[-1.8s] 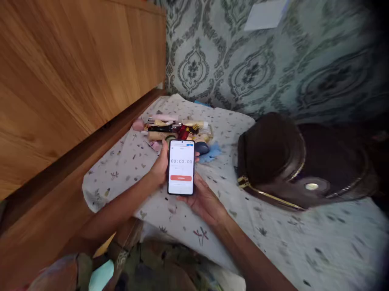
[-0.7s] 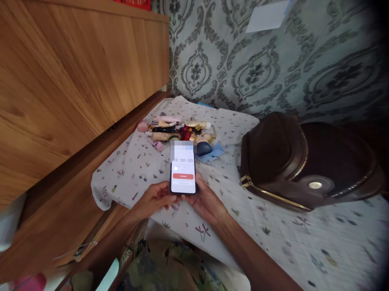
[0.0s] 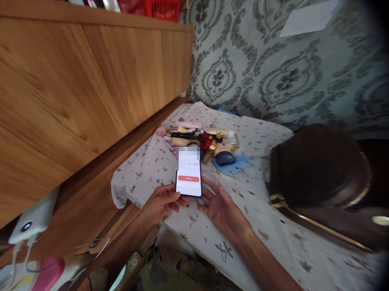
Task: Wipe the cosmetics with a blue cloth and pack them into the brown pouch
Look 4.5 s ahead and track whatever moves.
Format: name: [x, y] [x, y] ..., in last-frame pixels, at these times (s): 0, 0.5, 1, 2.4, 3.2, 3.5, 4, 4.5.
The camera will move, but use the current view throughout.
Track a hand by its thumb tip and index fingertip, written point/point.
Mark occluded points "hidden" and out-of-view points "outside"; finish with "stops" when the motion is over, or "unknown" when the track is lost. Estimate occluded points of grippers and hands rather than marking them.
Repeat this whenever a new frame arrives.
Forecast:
smartphone: [189, 172] [139, 155] [124, 151] stops
blue cloth: [235, 164] [235, 164] [235, 164] [235, 164] [235, 164] [235, 164] [235, 164] [229, 173]
cream bottle with navy cap: [224, 156] [224, 156] [224, 156] [224, 156] [224, 156] [224, 156] [226, 157] [236, 154]
left hand: [182, 193]/[185, 192] [139, 170]/[137, 169] [123, 164]/[122, 161] [190, 136]/[190, 128] [180, 119]/[180, 121] [219, 132]/[219, 129] [223, 166]/[231, 151] [236, 154]/[236, 147]
right hand: [216, 184]/[201, 178] [216, 181]/[200, 179] [217, 180]/[201, 179] [227, 177]/[207, 178] [239, 178]/[216, 178] [247, 174]/[227, 174] [236, 175]/[245, 164] [236, 180]/[240, 185]

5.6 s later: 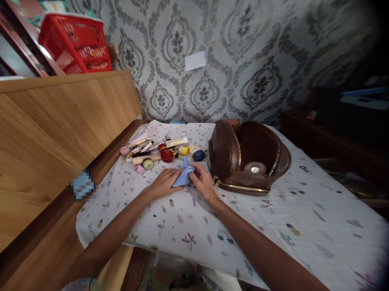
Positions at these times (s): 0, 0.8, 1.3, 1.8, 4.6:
blue cloth: [184, 175] [179, 179] [177, 179] [167, 166] hidden
large red jar with rose-gold lid: [168, 155] [170, 156] [172, 156] [187, 165] [171, 178]
left hand: [181, 185]/[185, 171] [177, 183]/[176, 178] [175, 181]/[176, 174] [163, 169]/[166, 163] unknown
right hand: [187, 171]/[187, 168] [165, 156]/[164, 149] [165, 162]/[166, 152] [177, 162]/[177, 161] [169, 189]/[173, 168]

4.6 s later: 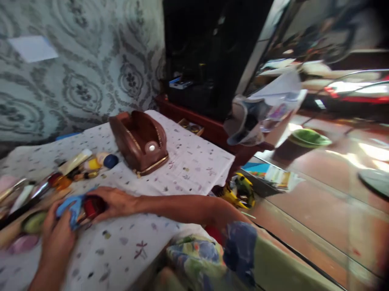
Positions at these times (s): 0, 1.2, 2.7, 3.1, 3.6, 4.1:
blue cloth: hidden [76, 208] [77, 207] [72, 205] [76, 211] [66, 208]
large red jar with rose-gold lid: [92, 207] [96, 204] [99, 201] [98, 192] [95, 195] [81, 209]
right hand: [90, 225]/[82, 197] [92, 218]/[83, 197] [95, 214]/[86, 193] [89, 208]/[95, 190] [85, 211]/[89, 186] [83, 220]/[82, 194]

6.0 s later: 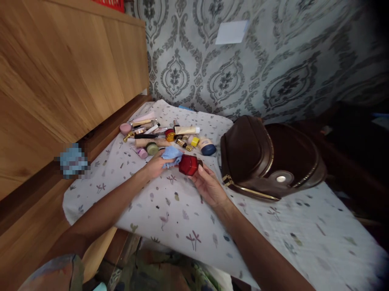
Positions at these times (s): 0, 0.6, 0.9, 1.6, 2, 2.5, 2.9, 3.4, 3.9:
blue cloth: [172, 154] [177, 159] [175, 157] [185, 172] [179, 162] [175, 156] [174, 157] [178, 167] [191, 152]
large red jar with rose-gold lid: [190, 165] [197, 159] [195, 161] [196, 160] [196, 162] [187, 165] [190, 163] [191, 166] [242, 161]
left hand: [180, 160]/[178, 151] [188, 167]/[184, 162] [186, 162]/[181, 158] [187, 171]/[187, 170] [180, 164]/[181, 159] [182, 154]/[180, 156] [184, 158]/[182, 155] [189, 172]/[189, 163] [203, 169]/[206, 149]
right hand: [198, 165]/[192, 162] [205, 161]/[195, 160] [199, 164]/[197, 160] [199, 163]/[202, 167] [190, 169]/[201, 163] [184, 176]/[193, 161] [192, 170]/[196, 156] [196, 165]/[195, 159] [258, 165]/[239, 151]

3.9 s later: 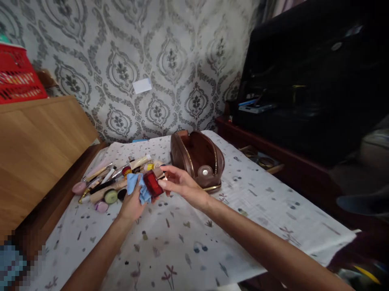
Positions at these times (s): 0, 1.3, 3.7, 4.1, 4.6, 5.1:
blue cloth: [137, 186] [186, 171] [179, 175] [158, 193] [162, 196] [162, 192]
large red jar with rose-gold lid: [155, 182] [194, 143] hidden hidden hidden hidden
left hand: [152, 195]/[150, 176] [183, 165]/[197, 156] [177, 175]/[183, 158] [158, 191]/[164, 186] [166, 200]/[163, 191] [164, 195]/[163, 189]
right hand: [158, 182]/[156, 173] [192, 151]/[193, 144] [187, 145]/[181, 145] [167, 179]/[161, 180] [161, 174]/[162, 165] [154, 170]/[153, 165]

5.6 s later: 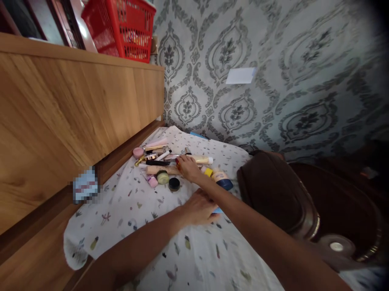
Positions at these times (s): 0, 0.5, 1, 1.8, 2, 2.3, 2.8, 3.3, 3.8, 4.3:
blue cloth: [217, 210] [215, 211] [207, 192] [204, 199] [203, 200] [204, 202] [209, 205] [201, 201] [208, 200] [208, 197]
small red jar with gold lid: [179, 162] [191, 171] [225, 204] [217, 207] [217, 208] [216, 211] [224, 213] [220, 210] stops
left hand: [219, 214]/[220, 205] [217, 215]/[218, 206] [207, 196]/[209, 187] [213, 204]/[211, 196] [214, 205]/[211, 197] [214, 205]/[211, 197] [218, 208]/[216, 202] [208, 192]/[205, 191] [221, 212]/[214, 196] [220, 215]/[214, 194]
right hand: [181, 166]/[177, 159] [186, 171]/[190, 164] [231, 204]/[226, 197] [213, 215]/[218, 194] [210, 215]/[220, 195] [207, 218]/[216, 200] [214, 220]/[219, 210] [226, 227]/[224, 204] [217, 222]/[221, 201] [226, 219]/[223, 207]

